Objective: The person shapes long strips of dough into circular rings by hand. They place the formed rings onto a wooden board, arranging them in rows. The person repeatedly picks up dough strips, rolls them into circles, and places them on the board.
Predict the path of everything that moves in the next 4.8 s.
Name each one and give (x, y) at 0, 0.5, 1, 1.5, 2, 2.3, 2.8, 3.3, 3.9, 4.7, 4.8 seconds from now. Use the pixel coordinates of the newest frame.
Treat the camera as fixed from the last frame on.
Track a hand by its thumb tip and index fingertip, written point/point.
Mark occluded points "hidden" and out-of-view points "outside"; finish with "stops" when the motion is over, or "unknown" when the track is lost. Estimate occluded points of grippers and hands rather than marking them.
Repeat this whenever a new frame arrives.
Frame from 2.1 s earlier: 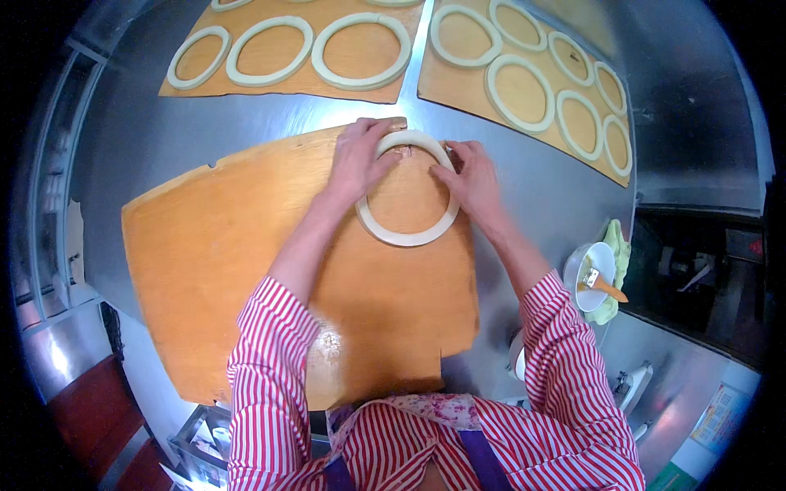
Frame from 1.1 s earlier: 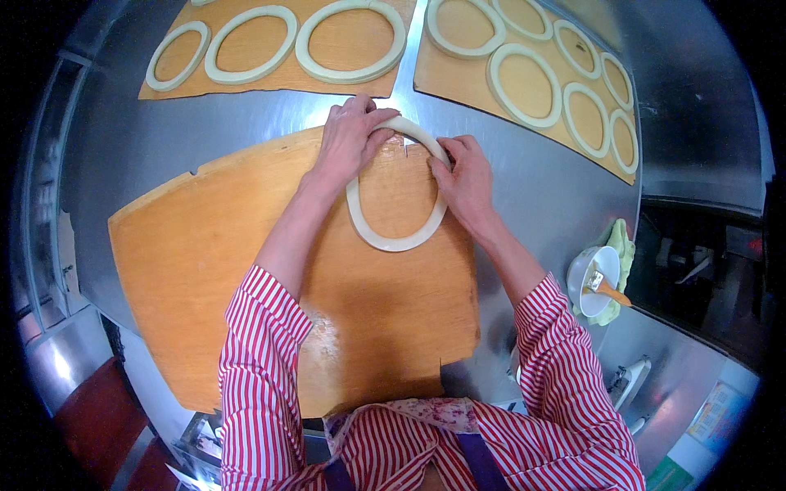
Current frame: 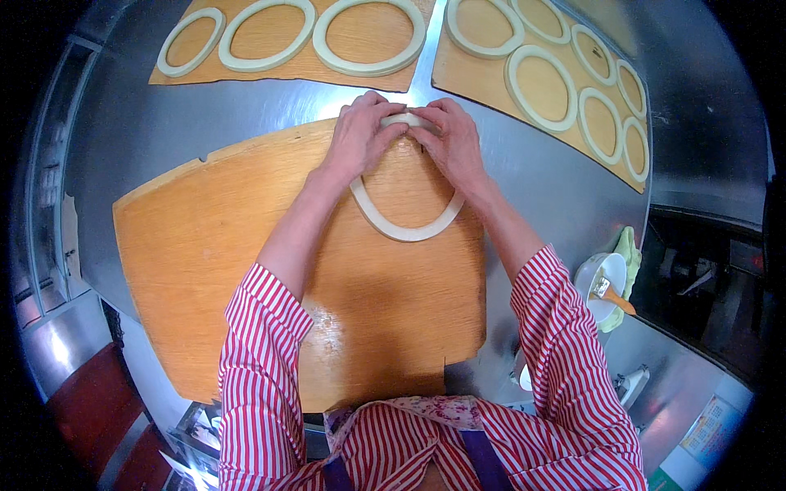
pale dough ring: (408, 177) (411, 181) (408, 179) (407, 177) (407, 178) (408, 178) (393, 183) stops
large wooden board: (298, 260) (298, 260) (298, 260) (298, 260) (298, 260) (298, 260) (298, 260) (285, 253) (260, 182) (207, 341) (207, 341)
left hand: (400, 128)/(396, 108) (387, 139)/(385, 108) (386, 238)/(389, 218) (378, 230)/(375, 212) (361, 167)/(358, 136) (374, 149)/(366, 120) (200, 306)/(179, 306) (211, 345)/(212, 336) (284, 426)/(274, 422) outside outside
right hand: (412, 132)/(415, 115) (430, 143)/(435, 127) (434, 242)/(427, 220) (450, 205)/(458, 189) (451, 165)/(458, 145) (440, 147)/(450, 131) (484, 225)/(491, 218) (496, 226)/(497, 222) (467, 163)/(475, 169) (290, 465)/(289, 459) (304, 471)/(301, 466)

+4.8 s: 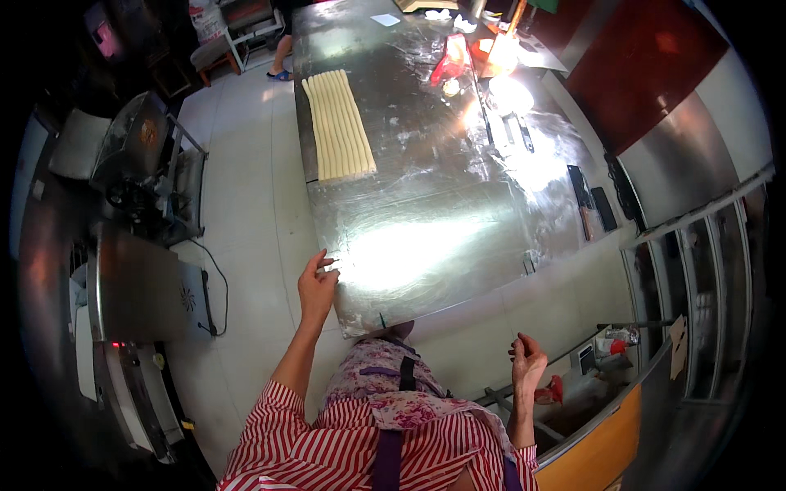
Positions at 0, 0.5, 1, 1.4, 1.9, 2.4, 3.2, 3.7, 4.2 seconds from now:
large wooden board: (596, 452) (596, 452) (569, 475) (576, 470) (542, 461) (534, 442) (505, 295) (325, 129) (286, 59)
left hand: (338, 270)/(327, 248) (449, 328)/(460, 306) (472, 353)/(490, 337) (481, 368)/(500, 355) (546, 404)/(540, 397) (529, 384)/(543, 373) (387, 279)/(411, 256) (245, 154)/(253, 134) (228, 93)/(230, 85)
right hand: (522, 343)/(521, 337) (490, 490)/outside outside (524, 488)/(523, 483) (456, 479)/(462, 479) outside (460, 490)/(483, 471) (381, 287)/(403, 263) (352, 99)/(367, 94)

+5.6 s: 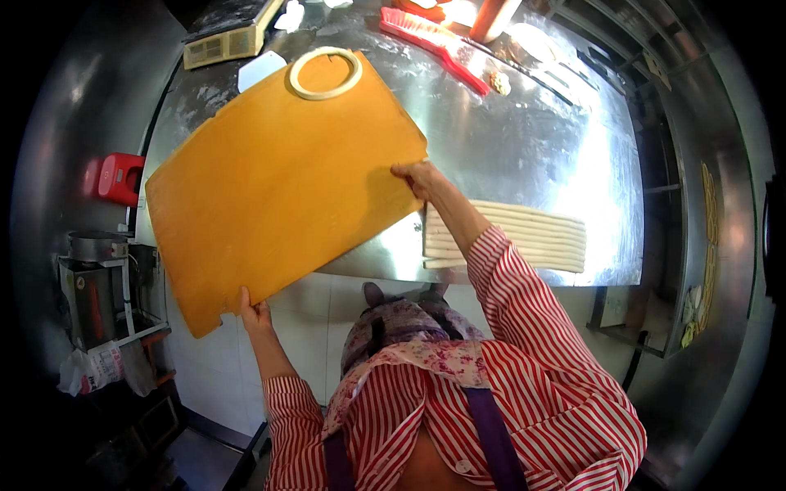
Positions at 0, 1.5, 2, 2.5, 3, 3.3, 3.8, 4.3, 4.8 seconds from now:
large wooden board: (282, 182) (247, 190) stops
pale dough strip: (506, 265) (472, 268) (472, 274) (471, 285) (298, 93) (316, 97) stops
left hand: (235, 291)/(236, 288) (422, 281)/(420, 251) (395, 288)/(398, 268) (388, 279)/(386, 266) (275, 155)/(266, 155) (291, 145)/(277, 140) (288, 118)/(285, 110) (323, 163)/(323, 146) (341, 152)/(330, 142)
right hand: (385, 167)/(384, 166) (517, 280)/(525, 256) (535, 284)/(535, 268) (555, 297)/(558, 285) (364, 112)/(377, 106) (356, 113)/(372, 110) (345, 89)/(348, 82) (362, 137)/(346, 129) (351, 140)/(341, 129)

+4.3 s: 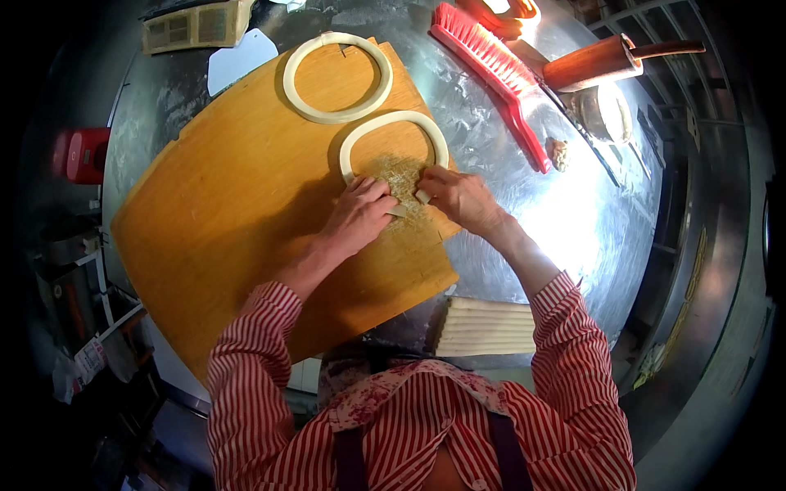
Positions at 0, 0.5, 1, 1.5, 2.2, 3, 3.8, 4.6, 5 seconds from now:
left hand: (391, 224)/(394, 204) (410, 211)/(402, 199) (404, 219)/(400, 208) (413, 219)/(408, 208) (356, 155)/(343, 137) (398, 202)/(401, 190) (402, 204)/(404, 191) (413, 198)/(410, 186) (400, 198)/(400, 188)
right hand: (437, 201)/(422, 188) (428, 207)/(420, 192) (435, 199)/(429, 189) (436, 203)/(430, 195) (422, 130)/(416, 117) (430, 200)/(421, 183) (429, 197)/(419, 180) (430, 181)/(424, 175) (430, 188)/(424, 178)

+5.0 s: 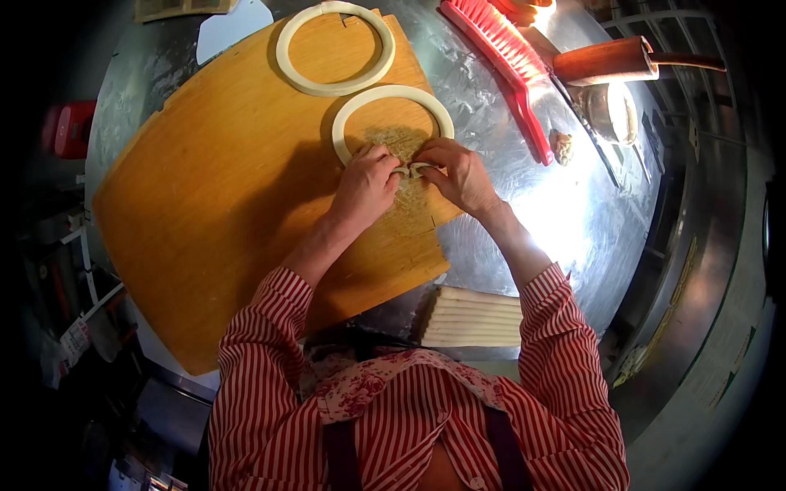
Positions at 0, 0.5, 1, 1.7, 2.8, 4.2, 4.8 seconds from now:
left hand: (395, 177)/(395, 167) (396, 170)/(394, 168) (399, 171)/(398, 166) (392, 176)/(393, 159) (398, 175)/(400, 169) (392, 169)/(406, 136) (417, 166)/(419, 144)
right hand: (426, 169)/(421, 158) (424, 167)/(422, 160) (419, 169)/(419, 162) (411, 178)/(411, 164) (419, 176)/(413, 166) (417, 201)/(413, 177) (449, 202)/(450, 182)

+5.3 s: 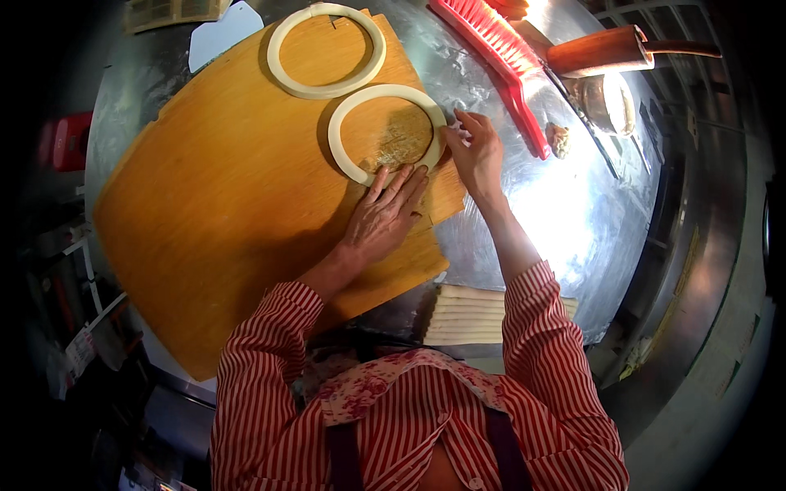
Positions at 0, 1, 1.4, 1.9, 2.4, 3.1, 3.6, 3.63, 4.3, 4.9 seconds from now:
pale dough strip: (386, 93) (382, 162) (383, 163) (382, 166) (382, 167) (383, 165) (385, 157) stops
left hand: (414, 212)/(422, 184) (318, 172)/(333, 147) (377, 127)/(378, 103) (371, 132)/(379, 108) (369, 123)/(374, 102) (373, 130)/(374, 103) (374, 112)/(386, 88) (376, 110)/(387, 88) (377, 108)/(383, 85) (357, 123)/(349, 96)
right hand: (446, 132)/(452, 116) (460, 150)/(446, 141) (397, 126)/(397, 106) (390, 127)/(389, 108) (388, 128)/(387, 113) (383, 120)/(392, 108) (405, 113)/(410, 100) (404, 113)/(408, 100) (422, 125)/(421, 101) (380, 113)/(374, 93)

